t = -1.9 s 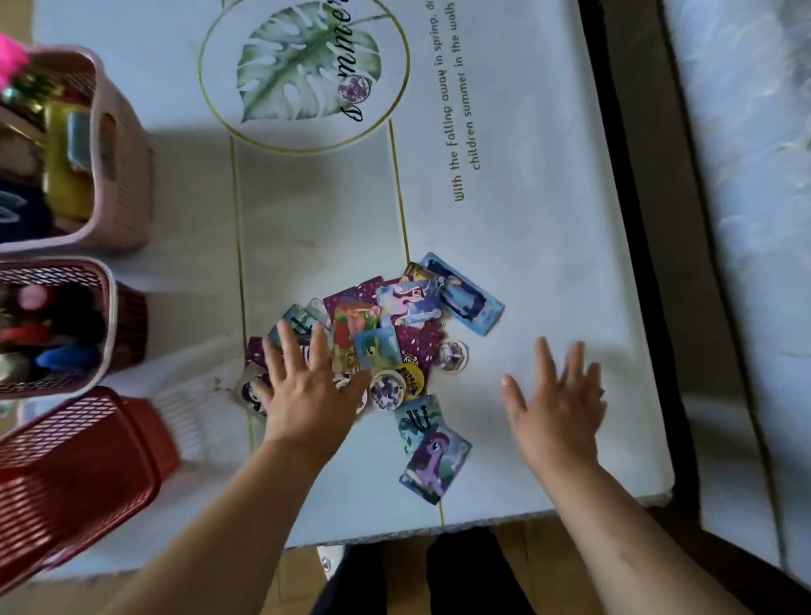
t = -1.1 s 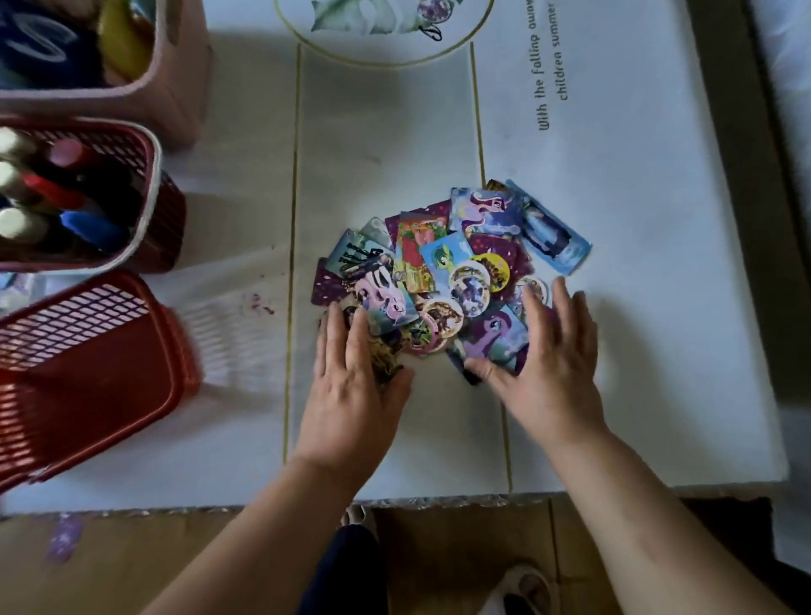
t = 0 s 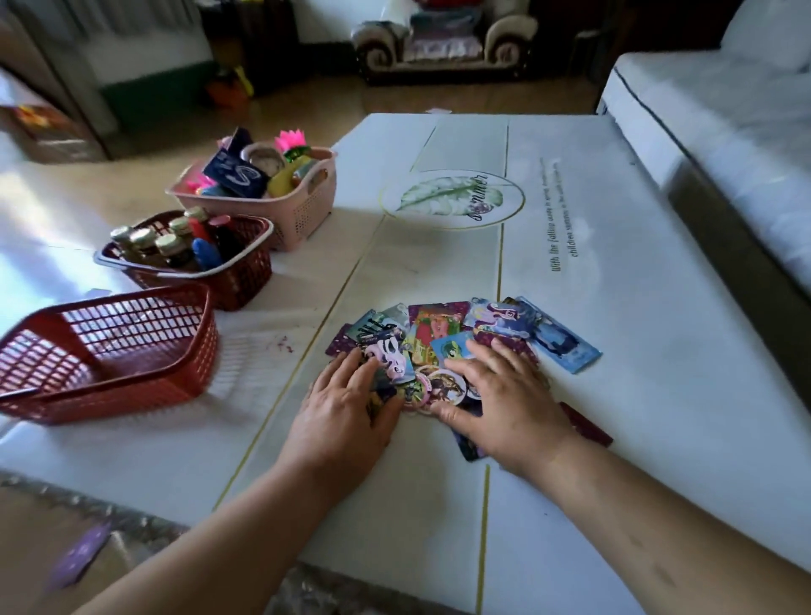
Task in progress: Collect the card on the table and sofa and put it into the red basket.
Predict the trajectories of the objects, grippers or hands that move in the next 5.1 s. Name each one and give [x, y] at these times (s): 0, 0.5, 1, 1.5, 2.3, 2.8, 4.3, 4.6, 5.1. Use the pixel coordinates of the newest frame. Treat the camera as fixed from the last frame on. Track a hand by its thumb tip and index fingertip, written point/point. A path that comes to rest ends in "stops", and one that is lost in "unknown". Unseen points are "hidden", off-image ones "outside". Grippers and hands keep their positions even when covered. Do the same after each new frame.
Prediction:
stack of cartoon cards: [437, 342] [423, 347] [372, 393] [359, 392] [349, 356] [322, 361] [253, 398] [253, 399] [300, 418]
left hand: [404, 393]/[378, 350] [369, 377]/[375, 363] [357, 412]/[327, 344] [324, 440]/[300, 381] [263, 356]/[250, 365] [255, 359]/[250, 357] [189, 382]/[198, 369] [191, 382]/[199, 375] [256, 392]/[264, 396]
right hand: [426, 402]/[439, 350] [423, 368]/[454, 359] [354, 410]/[363, 345] [351, 374]/[400, 348] [379, 350]/[398, 350] [372, 359]/[370, 353] [384, 363]/[396, 333] [321, 425]/[332, 414] [450, 456]/[461, 445]

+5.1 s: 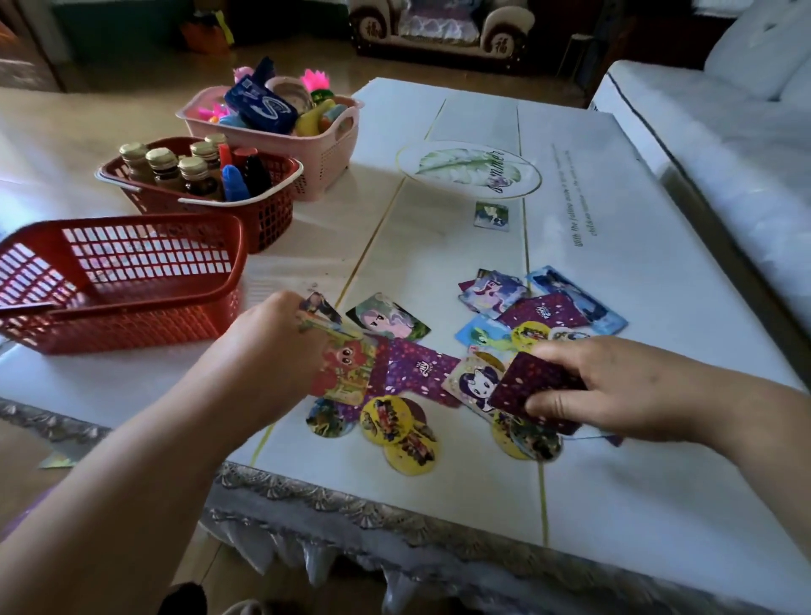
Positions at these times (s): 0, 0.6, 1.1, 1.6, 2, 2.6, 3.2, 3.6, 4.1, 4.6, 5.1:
stack of cartoon cards: [342, 364] [337, 387] [359, 378] [357, 336] [312, 291] [320, 279] [306, 290] [369, 325] [397, 321] [352, 314] [363, 330]
left hand: [312, 328]/[319, 333] [318, 377]/[310, 336] [354, 383]/[323, 363] [341, 353]/[331, 350] [314, 305]/[307, 310] [319, 286]/[315, 304] [294, 298]/[293, 313] [369, 326]/[377, 318] [388, 275]/[353, 250] [334, 263]/[333, 274] [349, 268]/[352, 288]
right hand: [519, 400]/[527, 391] [461, 407]/[503, 370] [494, 325]/[499, 316] [442, 336]/[444, 325] [403, 361]/[420, 344] [419, 331]/[428, 325] [352, 359]/[398, 331] [388, 325]/[376, 263] [394, 327]/[398, 291] [483, 289]/[471, 246] [485, 279]/[502, 267]

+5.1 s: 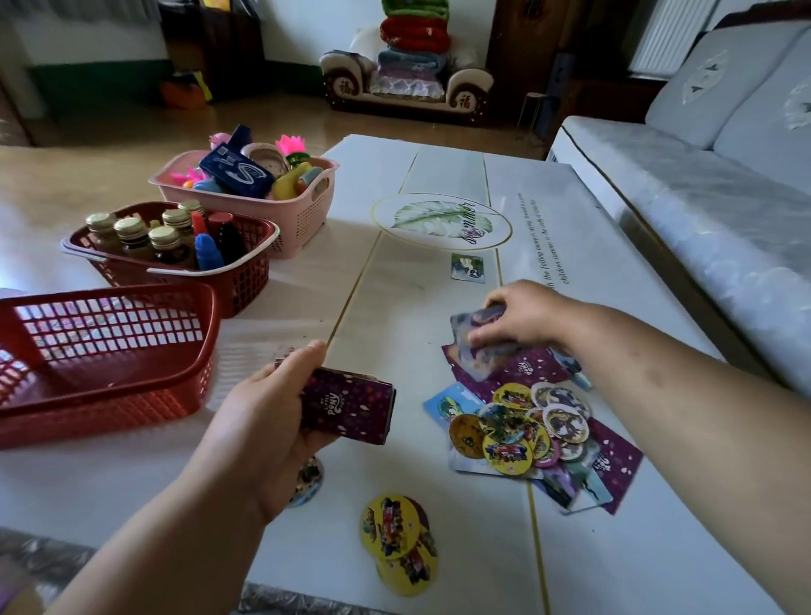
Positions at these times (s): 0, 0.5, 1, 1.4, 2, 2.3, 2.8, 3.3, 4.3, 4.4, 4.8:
stack of cartoon cards: [345, 406] [374, 418] [397, 429] [386, 433] [353, 417] [327, 402] [316, 395] [310, 409] [366, 383] [380, 380] [371, 399]
left hand: [328, 341]/[332, 360] [363, 348]/[365, 370] [386, 359]/[389, 381] [372, 361]/[378, 383] [338, 346]/[347, 370] [309, 335]/[317, 354] [291, 330]/[298, 351] [286, 342]/[294, 359] [368, 349]/[332, 329] [389, 366]/[370, 344] [350, 389]/[356, 376]
right hand: [466, 337]/[482, 324] [521, 410]/[525, 406] [594, 453]/[623, 459] [526, 398]/[518, 352] [467, 331]/[469, 326] [440, 325]/[444, 326] [374, 388]/[388, 378] [405, 423]/[398, 386] [384, 385]/[361, 357] [397, 378]/[379, 361] [457, 492]/[477, 419]

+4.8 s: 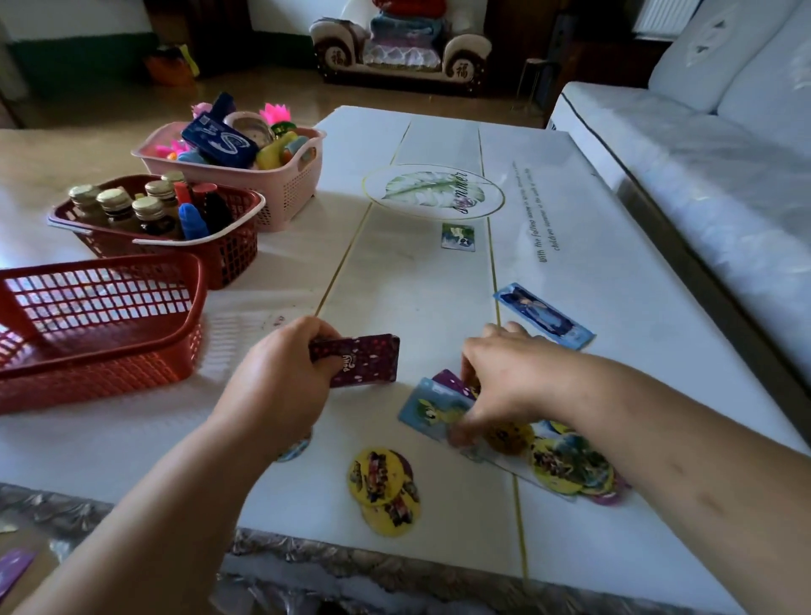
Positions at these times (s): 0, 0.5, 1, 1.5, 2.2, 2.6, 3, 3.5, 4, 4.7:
stack of cartoon cards: [357, 360] [376, 383] [429, 395] [443, 399] [462, 420] [400, 350] [368, 333] [395, 355] [440, 395] [383, 348]
bunch of round cartoon cards: [570, 460] [570, 460] [597, 459] [623, 463] [669, 469] stops
left hand: [337, 351]/[342, 339] [355, 373]/[365, 365] [406, 389]/[425, 376] [419, 394]/[438, 377] [443, 423]/[459, 415] [384, 357]/[392, 350] [352, 340]/[355, 325] [370, 357]/[385, 347] [414, 394]/[443, 381] [361, 359]/[381, 336]
right hand: [441, 445]/[463, 380] [470, 315]/[469, 304] [555, 444]/[549, 378] [538, 445]/[569, 390] [487, 454]/[510, 372] [524, 433]/[535, 382] [550, 363]/[540, 348] [531, 375]/[519, 355] [496, 392]/[495, 374] [515, 350]/[539, 351]

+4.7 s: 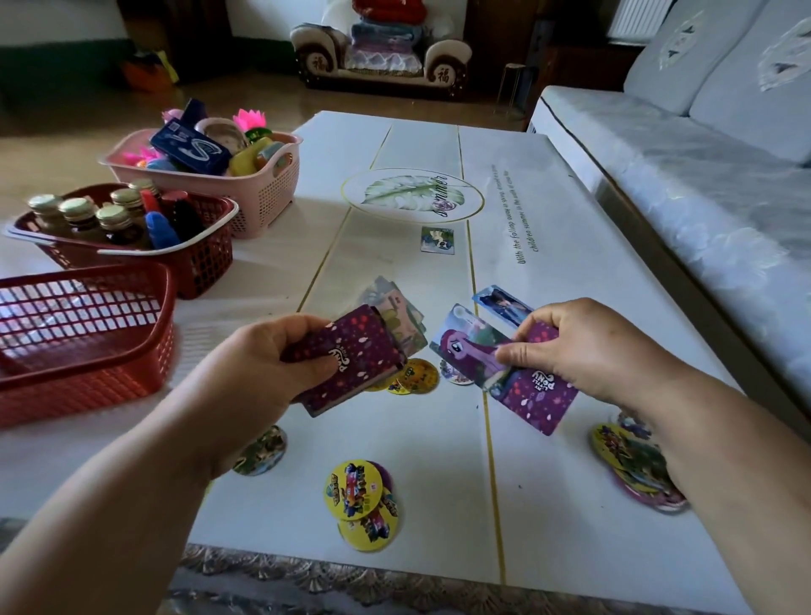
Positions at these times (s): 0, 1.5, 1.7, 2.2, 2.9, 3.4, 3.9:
stack of cartoon cards: [355, 355] [348, 363] [376, 392] [395, 420] [431, 424] [411, 400] [254, 381]
left hand: [333, 367]/[352, 343] [331, 369]/[348, 342] [359, 397]/[390, 337] [371, 419]/[393, 381] [426, 387]/[431, 368] [401, 360]/[378, 320] [260, 316]/[287, 334]
right hand: [488, 352]/[513, 353] [450, 313]/[460, 315] [423, 396]/[426, 385] [465, 412]/[427, 383] [425, 446]/[417, 384] [384, 406]/[394, 385] [273, 442]/[274, 386]

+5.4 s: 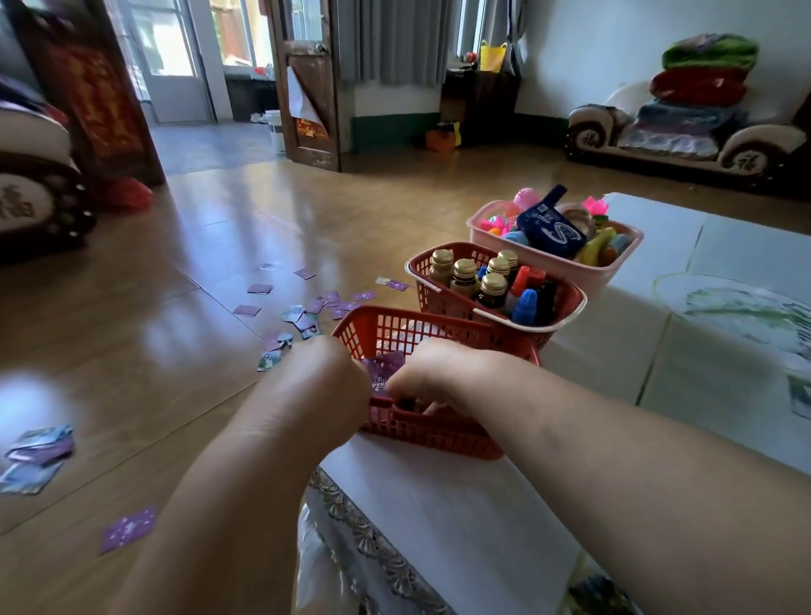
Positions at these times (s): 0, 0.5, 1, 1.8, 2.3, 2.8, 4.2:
stack of cartoon cards: [387, 374] [398, 379] [410, 383] stops
dark green round card: [596, 593] [596, 593] outside outside outside outside outside
right hand: [399, 397]/[403, 399] [610, 430]/[615, 450] outside outside outside outside outside

